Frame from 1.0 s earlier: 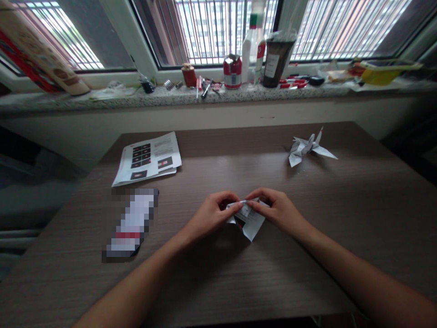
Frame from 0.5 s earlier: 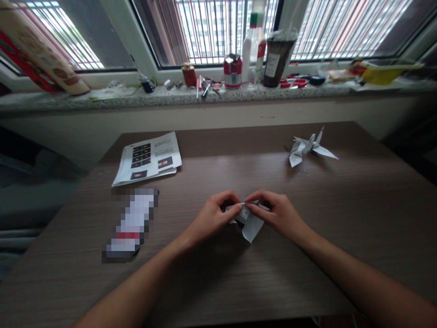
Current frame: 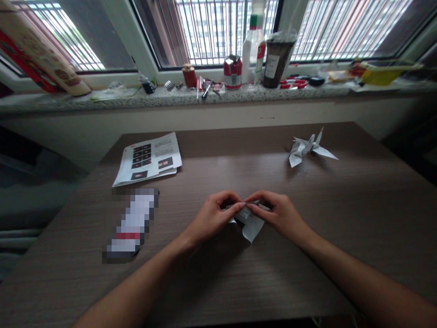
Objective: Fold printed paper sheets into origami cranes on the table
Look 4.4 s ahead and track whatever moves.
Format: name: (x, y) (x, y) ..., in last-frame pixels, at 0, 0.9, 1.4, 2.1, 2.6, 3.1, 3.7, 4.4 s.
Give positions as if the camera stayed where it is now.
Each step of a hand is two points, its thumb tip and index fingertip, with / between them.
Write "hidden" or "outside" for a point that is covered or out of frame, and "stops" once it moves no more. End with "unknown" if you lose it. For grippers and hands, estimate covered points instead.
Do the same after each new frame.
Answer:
partly folded printed origami paper: (247, 220) (246, 214) (245, 211) (244, 211) (245, 205) (245, 202) stops
left hand: (245, 205)/(244, 209) (233, 204)/(230, 204) (232, 205)/(238, 198) (232, 205)/(239, 197) (240, 215)/(246, 198) (239, 213)/(245, 197) (239, 219)/(244, 200) (236, 211)/(238, 210)
right hand: (248, 207)/(245, 204) (252, 206)/(255, 204) (253, 205)/(246, 195) (257, 225)/(247, 216) (256, 214)/(246, 206) (252, 215)/(246, 200) (250, 211)/(246, 199) (251, 210)/(245, 199)

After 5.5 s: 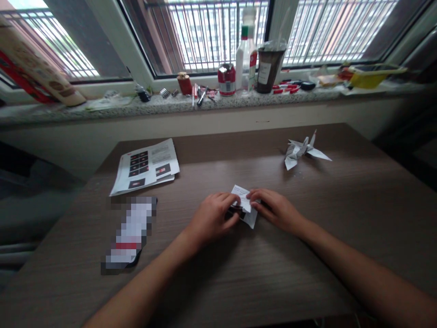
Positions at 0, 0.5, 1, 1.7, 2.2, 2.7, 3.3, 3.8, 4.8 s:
partly folded printed origami paper: (244, 206) (246, 205) (243, 199) (239, 197) (239, 203) (238, 203) (238, 205) stops
left hand: (238, 213)/(242, 204) (235, 202)/(240, 199) (230, 197)/(233, 196) (230, 192)/(229, 179) (233, 197)/(229, 188) (232, 197)/(232, 189) (232, 195)/(232, 195) (234, 194)/(232, 196) (232, 205)/(239, 198)
right hand: (254, 205)/(250, 204) (252, 209)/(248, 195) (251, 204)/(251, 179) (250, 198)/(244, 193) (251, 200)/(248, 201) (245, 197)/(244, 197) (247, 197)/(243, 198) (247, 199)/(243, 200) (252, 202)/(245, 199)

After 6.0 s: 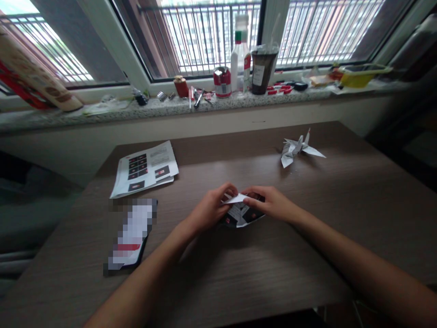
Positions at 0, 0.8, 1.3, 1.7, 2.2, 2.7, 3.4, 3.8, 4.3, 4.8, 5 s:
partly folded printed origami paper: (241, 210) (243, 211) (248, 217) (246, 217) (243, 224) (242, 214) (249, 231) (248, 234) (244, 234) (240, 220) (242, 229)
left hand: (235, 204)/(237, 198) (240, 201)/(239, 200) (243, 206)/(242, 204) (243, 204)/(242, 204) (240, 203)/(239, 204) (233, 198)/(230, 202) (243, 205)/(242, 209) (247, 204)/(245, 208) (245, 205)/(245, 208) (236, 201)/(236, 205) (241, 207)/(241, 211)
right hand: (244, 202)/(240, 199) (246, 203)/(241, 201) (245, 202)/(244, 205) (245, 203)/(245, 206) (248, 205)/(250, 207) (255, 190)/(254, 191) (253, 193)/(252, 200) (251, 196)/(251, 202) (251, 197)/(251, 207) (255, 194)/(253, 197) (251, 205)/(251, 210)

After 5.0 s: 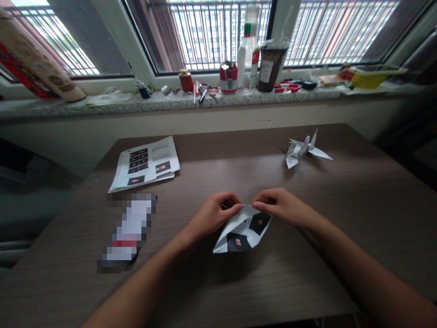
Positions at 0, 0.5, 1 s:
partly folded printed origami paper: (243, 230) (251, 211) (250, 216)
left hand: (243, 207)/(242, 211) (243, 208)/(244, 198) (232, 197)/(240, 196)
right hand: (253, 205)/(253, 210) (257, 194)/(260, 201) (255, 203)/(251, 202)

